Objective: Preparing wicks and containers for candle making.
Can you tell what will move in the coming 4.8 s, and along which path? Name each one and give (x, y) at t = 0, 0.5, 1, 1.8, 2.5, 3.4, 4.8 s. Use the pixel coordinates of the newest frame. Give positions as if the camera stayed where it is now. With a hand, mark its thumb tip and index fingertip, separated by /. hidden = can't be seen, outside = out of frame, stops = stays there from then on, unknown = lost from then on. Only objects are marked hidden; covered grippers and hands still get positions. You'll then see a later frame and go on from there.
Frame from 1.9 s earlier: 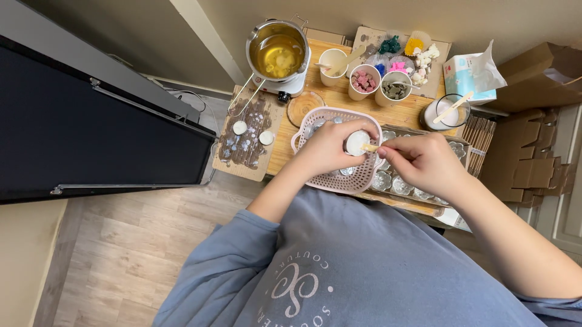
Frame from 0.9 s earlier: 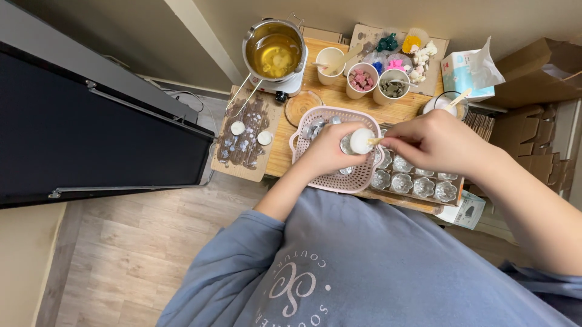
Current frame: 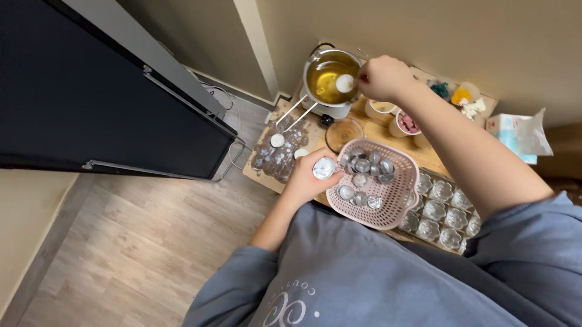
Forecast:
wooden craft stick: (357, 81) (347, 75) (350, 71) hidden hidden (391, 84) (461, 137)
white wax disc: (345, 84) (337, 83) (342, 80) (349, 80) (355, 81) (367, 74) (367, 74)
aluminium tealight cup: (323, 168) (311, 170) (310, 165) (311, 165) (312, 163) (360, 146) (353, 72)
left hand: (342, 176)/(334, 164) (328, 174)/(319, 165) (328, 169)/(319, 161) (327, 167)/(318, 159) (328, 166)/(319, 159) (365, 163)/(366, 131) (344, 74)/(351, 70)
right hand: (358, 83)/(362, 83) (358, 77)/(347, 78) (358, 78)/(357, 73) (355, 81)/(379, 71) (372, 68)/(380, 69) (409, 94)/(405, 89) (475, 152)/(463, 150)

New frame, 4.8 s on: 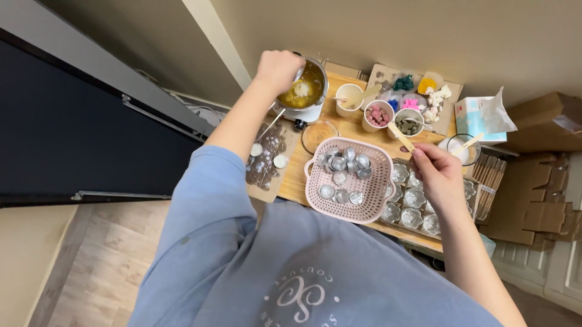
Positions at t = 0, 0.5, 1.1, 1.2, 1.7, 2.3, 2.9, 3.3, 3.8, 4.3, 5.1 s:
wooden craft stick: (402, 137) (395, 141) (396, 151) (395, 151) (381, 151) (354, 153) (340, 142) (322, 128) (332, 153) (314, 152) (321, 159)
aluminium tealight cup: (297, 74) (341, 141) hidden hidden hidden hidden hidden hidden hidden hidden hidden
white tealight candle in metal cup: (280, 161) (280, 161) (280, 161) (280, 161) (280, 161) (276, 146) (275, 144) (244, 124) (181, 97) (226, 108) (276, 128)
left hand: (288, 76)/(296, 71) (341, 160)/(345, 134) (339, 196)/(347, 177) (336, 196)/(348, 176) (329, 183)/(340, 163) (288, 163)/(287, 142) (300, 161)/(295, 143) (310, 160)/(310, 128) (305, 149)/(299, 126) (300, 141)/(299, 127) (307, 143)/(312, 138)
right hand: (415, 152)/(405, 150) (410, 154)/(403, 150) (410, 163)/(404, 160) (409, 163)/(403, 159) (395, 162)/(390, 161) (366, 163)/(362, 164) (346, 153)/(338, 158) (330, 142)/(321, 152) (350, 166)/(345, 169) (327, 162)/(326, 172) (330, 168)/(327, 177)

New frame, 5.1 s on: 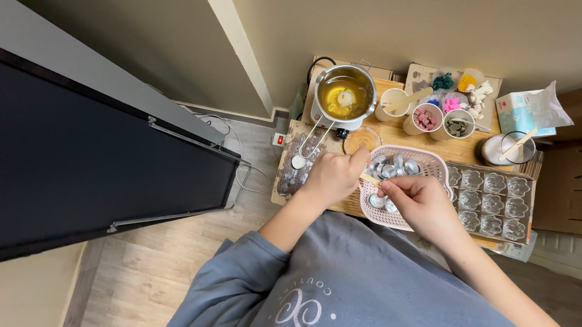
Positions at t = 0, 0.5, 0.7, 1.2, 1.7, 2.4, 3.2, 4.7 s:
wooden craft stick: (372, 180) (397, 180) (414, 186) (416, 192) (415, 194) (419, 192) (424, 195) (419, 197)
white tealight candle in metal cup: (372, 170) (386, 172) (400, 179) (408, 187) (409, 186) (410, 185) (415, 186) hidden
left hand: (357, 166)/(363, 161) (390, 177)/(395, 159) (405, 187)/(415, 148) (413, 193)/(422, 178) (405, 187)/(411, 182) (412, 186)/(418, 176) (418, 190)/(424, 175) (415, 198)/(421, 189)
right hand: (384, 188)/(380, 197) (414, 189)/(408, 197) (432, 196)/(426, 197) (428, 203)/(423, 209) (427, 203)/(419, 202) (434, 204)/(419, 209) (440, 205)/(427, 217) (431, 207)/(418, 205)

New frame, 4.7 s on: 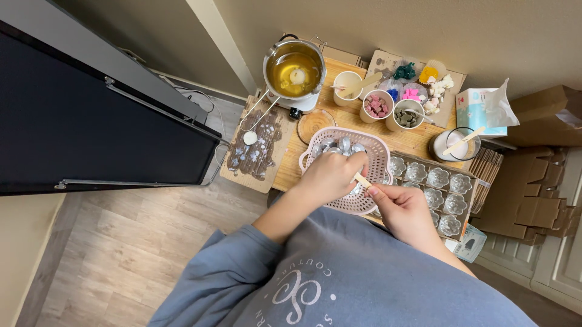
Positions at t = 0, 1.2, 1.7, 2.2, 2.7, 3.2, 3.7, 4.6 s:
wooden craft stick: (364, 182) (375, 175) (374, 169) (378, 179) (363, 182) (369, 175) (365, 181) (370, 172)
left hand: (357, 181)/(362, 172) (363, 168)/(367, 155) (368, 167)/(369, 149) (368, 171)/(367, 155) (354, 162)/(356, 158) (362, 172)/(372, 139) (360, 177)/(361, 164) (358, 172)/(360, 162)
right hand: (373, 192)/(363, 190) (393, 174)/(389, 163) (385, 182)/(380, 178) (391, 195)/(382, 194) (376, 192)/(367, 201) (383, 186)/(368, 192) (378, 189)/(367, 200) (388, 181)/(384, 181)

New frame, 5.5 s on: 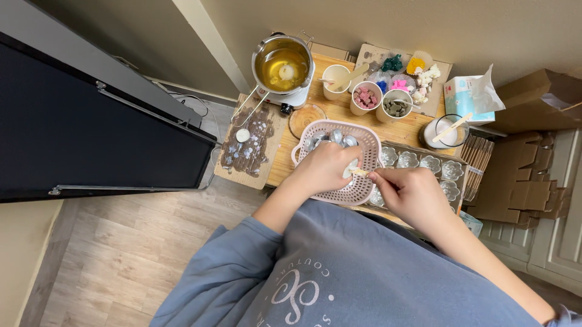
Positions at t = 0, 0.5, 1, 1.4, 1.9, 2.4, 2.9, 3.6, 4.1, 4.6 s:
wooden craft stick: (361, 173) (369, 163) (386, 150) (375, 157) (367, 160) (363, 169) (361, 162) (372, 153) (368, 160) (363, 164)
white tealight candle in metal cup: (350, 168) (352, 156) (348, 152) (354, 158) (352, 167) (350, 177) (350, 171) (343, 149) (351, 154) (351, 161)
left hand: (351, 171)/(358, 161) (364, 164)/(362, 154) (368, 163)/(360, 154) (366, 170)/(365, 156) (356, 173)/(359, 162) (347, 181)/(353, 171) (349, 176)/(359, 162) (364, 160)/(351, 133) (360, 158)/(361, 146) (355, 164)/(357, 154)
right hand: (372, 179)/(374, 177) (383, 171)/(381, 171) (402, 164)/(400, 158) (396, 172)/(395, 164) (387, 176)/(386, 168) (378, 182)/(373, 172) (376, 170)/(372, 162) (394, 165)/(389, 162) (382, 171)/(381, 167) (373, 172)/(372, 167)

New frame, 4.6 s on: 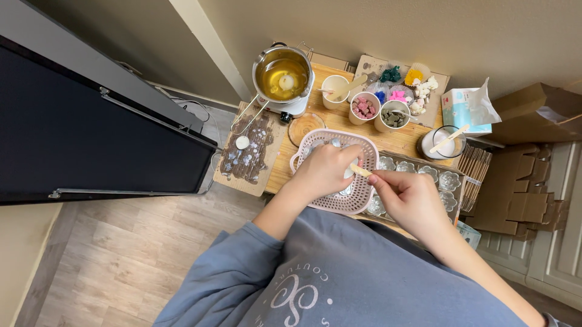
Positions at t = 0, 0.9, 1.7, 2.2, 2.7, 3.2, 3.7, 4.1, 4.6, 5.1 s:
wooden craft stick: (362, 172) (391, 149) (398, 147) (398, 153) (396, 155) (396, 156) (388, 160) (396, 158) (405, 158) (417, 160)
white tealight candle in metal cup: (350, 169) (355, 154) (374, 156) (375, 160) (376, 162) (375, 163) (372, 164) (377, 164) (378, 164) (383, 165)
left hand: (354, 171)/(357, 162) (367, 167)/(366, 141) (362, 160)/(368, 147) (360, 165)/(360, 157) (359, 168)/(360, 159) (359, 169)/(360, 162) (359, 166)/(362, 154) (366, 169)/(357, 171) (365, 168)/(357, 176) (370, 171)/(361, 179)
right hand: (372, 180)/(371, 175) (377, 158)/(372, 158) (384, 156)/(384, 158) (384, 159)/(382, 162) (384, 160)/(381, 163) (383, 161)/(381, 157) (381, 164)/(378, 160) (385, 166)/(381, 167) (389, 163)/(384, 172) (395, 166)/(386, 167)

